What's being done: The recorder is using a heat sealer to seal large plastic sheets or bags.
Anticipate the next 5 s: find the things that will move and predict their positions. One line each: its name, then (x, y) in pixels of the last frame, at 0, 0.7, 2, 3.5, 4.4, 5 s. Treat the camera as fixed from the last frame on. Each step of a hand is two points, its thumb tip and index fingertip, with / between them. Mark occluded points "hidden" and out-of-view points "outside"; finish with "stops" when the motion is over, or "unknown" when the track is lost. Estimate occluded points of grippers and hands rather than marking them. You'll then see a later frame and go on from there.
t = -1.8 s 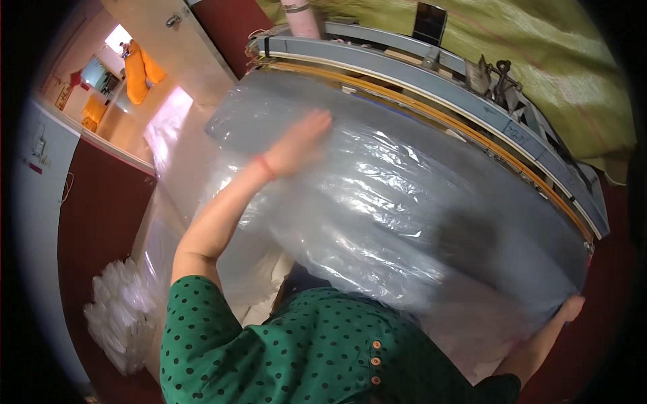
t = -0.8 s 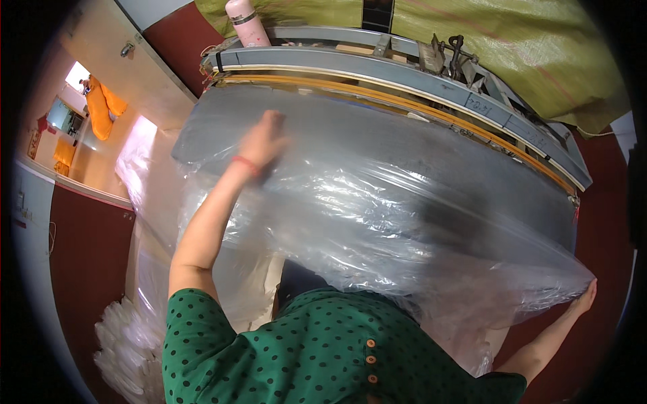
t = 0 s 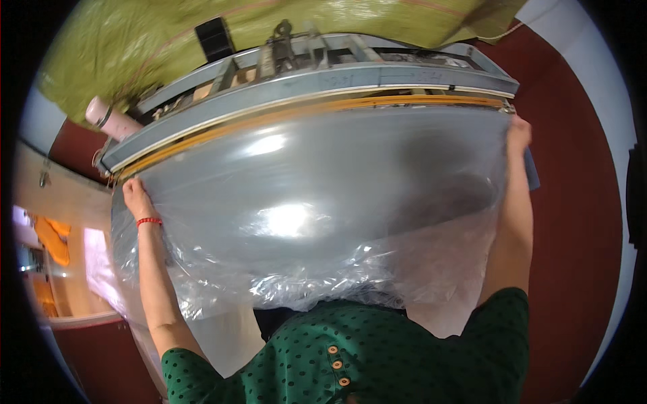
large clear plastic sheet: (318, 212) (309, 203) (308, 239) (327, 215) (295, 275) (307, 253)
left hand: (133, 180)/(136, 183) (130, 173)/(130, 173) (200, 209)/(192, 200) (193, 172)/(196, 177) (236, 196)/(225, 196) (229, 325)/(228, 316)
right hand: (513, 116)/(511, 119) (498, 103)/(497, 103) (498, 146)/(498, 152) (520, 147)/(523, 149) (250, 195)/(246, 195) (493, 112)/(492, 110)

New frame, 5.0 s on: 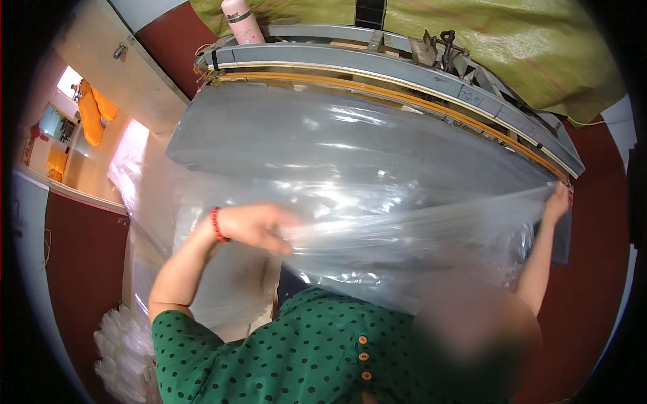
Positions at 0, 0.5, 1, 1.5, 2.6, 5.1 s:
large clear plastic sheet: (384, 222) (346, 198) (369, 200) (379, 198) (401, 192) (378, 214)
left hand: (290, 253)/(293, 244) (122, 104)/(113, 108) (242, 157)/(236, 144) (292, 104)/(290, 109) (251, 83)/(252, 88) (293, 237)/(291, 212)
right hand: (561, 184)/(560, 183) (572, 206)/(572, 210) (565, 223)/(565, 226) (565, 223)/(564, 226) (555, 174)/(553, 176) (552, 211)/(554, 218)

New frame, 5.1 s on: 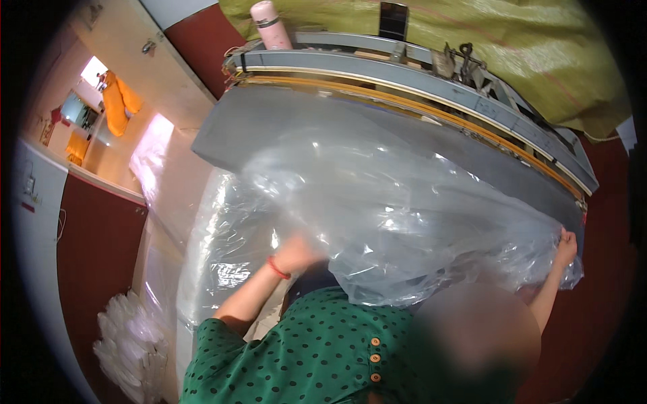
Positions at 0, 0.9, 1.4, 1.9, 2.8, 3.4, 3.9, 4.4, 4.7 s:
large clear plastic sheet: (394, 222) (377, 209) (387, 215) (401, 209) (420, 196) (401, 204) (367, 201) (370, 231) (422, 213)
left hand: (309, 236)/(309, 212) (307, 174)/(312, 144) (311, 123)/(307, 120) (324, 105)/(321, 100) (270, 81)/(269, 85) (284, 115)/(283, 117) (308, 132)/(304, 121) (333, 183)/(352, 177) (332, 168)/(328, 151)
right hand: (564, 228)/(566, 235) (567, 249)/(567, 257) (568, 251)/(567, 259) (575, 264)/(573, 266) (566, 185)/(566, 188) (565, 276)/(568, 277) (429, 136)/(435, 125) (386, 82)/(379, 85) (534, 99)/(526, 90)

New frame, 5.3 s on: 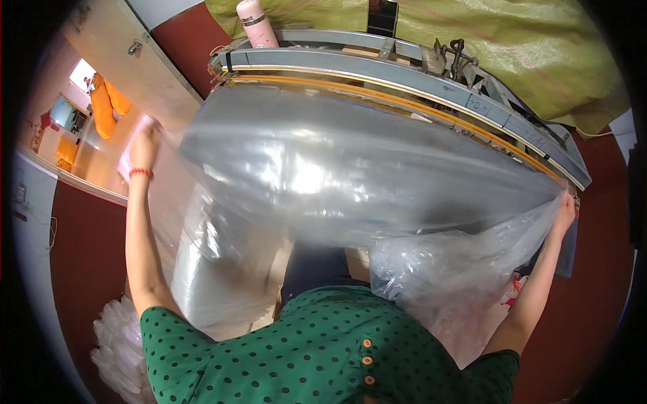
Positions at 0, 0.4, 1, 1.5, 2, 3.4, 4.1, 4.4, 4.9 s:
large clear plastic sheet: (374, 202) (373, 196) (441, 218) (455, 249) (421, 242) (378, 207) (382, 219) (386, 225) (398, 235)
left hand: (156, 130)/(156, 126) (241, 122)/(224, 105) (252, 94)/(257, 92) (435, 291)/(444, 288) (286, 271)/(305, 210) (151, 89)/(148, 74) (304, 161)/(302, 133) (300, 166)/(298, 145) (300, 136)/(302, 130)
right hand: (565, 194)/(561, 192) (567, 228)/(567, 229) (566, 226)/(565, 230) (563, 225)/(562, 231) (564, 228)/(564, 234) (565, 227)/(565, 232) (568, 228)/(566, 231) (571, 232)/(568, 231) (589, 254)/(589, 249)

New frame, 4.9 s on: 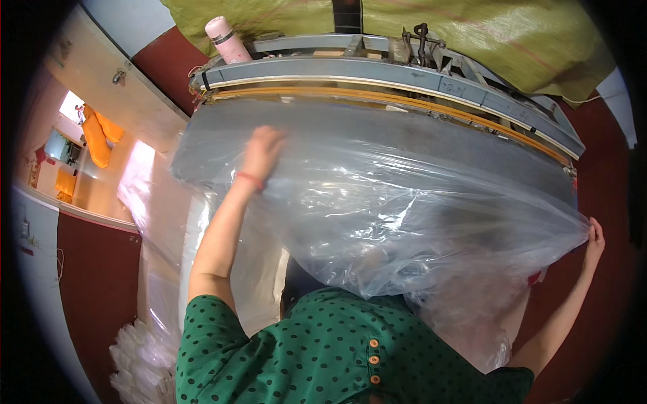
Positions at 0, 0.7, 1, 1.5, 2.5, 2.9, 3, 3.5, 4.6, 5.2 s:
large clear plastic sheet: (389, 227) (403, 200) (400, 186) (396, 189) (395, 222) (400, 218) (383, 202) (384, 213) (400, 196) (397, 183)
left hand: (282, 142)/(284, 135) (244, 102)/(243, 106) (244, 90)/(245, 97) (240, 94)/(242, 96) (258, 222)/(246, 185) (266, 156)/(269, 158) (248, 135)/(252, 136) (262, 146)/(260, 126) (245, 90)/(246, 94) (233, 93)/(231, 95)
right hand: (594, 225)/(593, 220) (556, 165)/(555, 172) (550, 150)/(549, 154) (565, 163)/(566, 165) (553, 202)/(555, 209) (553, 203)/(555, 210) (553, 203)/(555, 211) (552, 203)/(554, 210) (568, 182)/(568, 185) (551, 149)/(552, 153)

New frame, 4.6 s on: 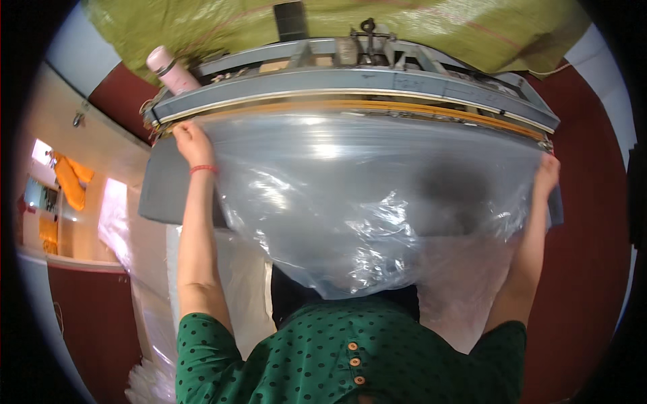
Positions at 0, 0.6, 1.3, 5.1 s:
large clear plastic sheet: (364, 207) (359, 193) (391, 223) (478, 315)
left hand: (190, 124)/(192, 127) (181, 126)/(180, 129) (181, 237)/(180, 234) (247, 280)/(249, 274)
right hand: (543, 154)/(543, 157) (520, 123)/(521, 127) (506, 240)/(517, 241) (552, 330)/(555, 332)

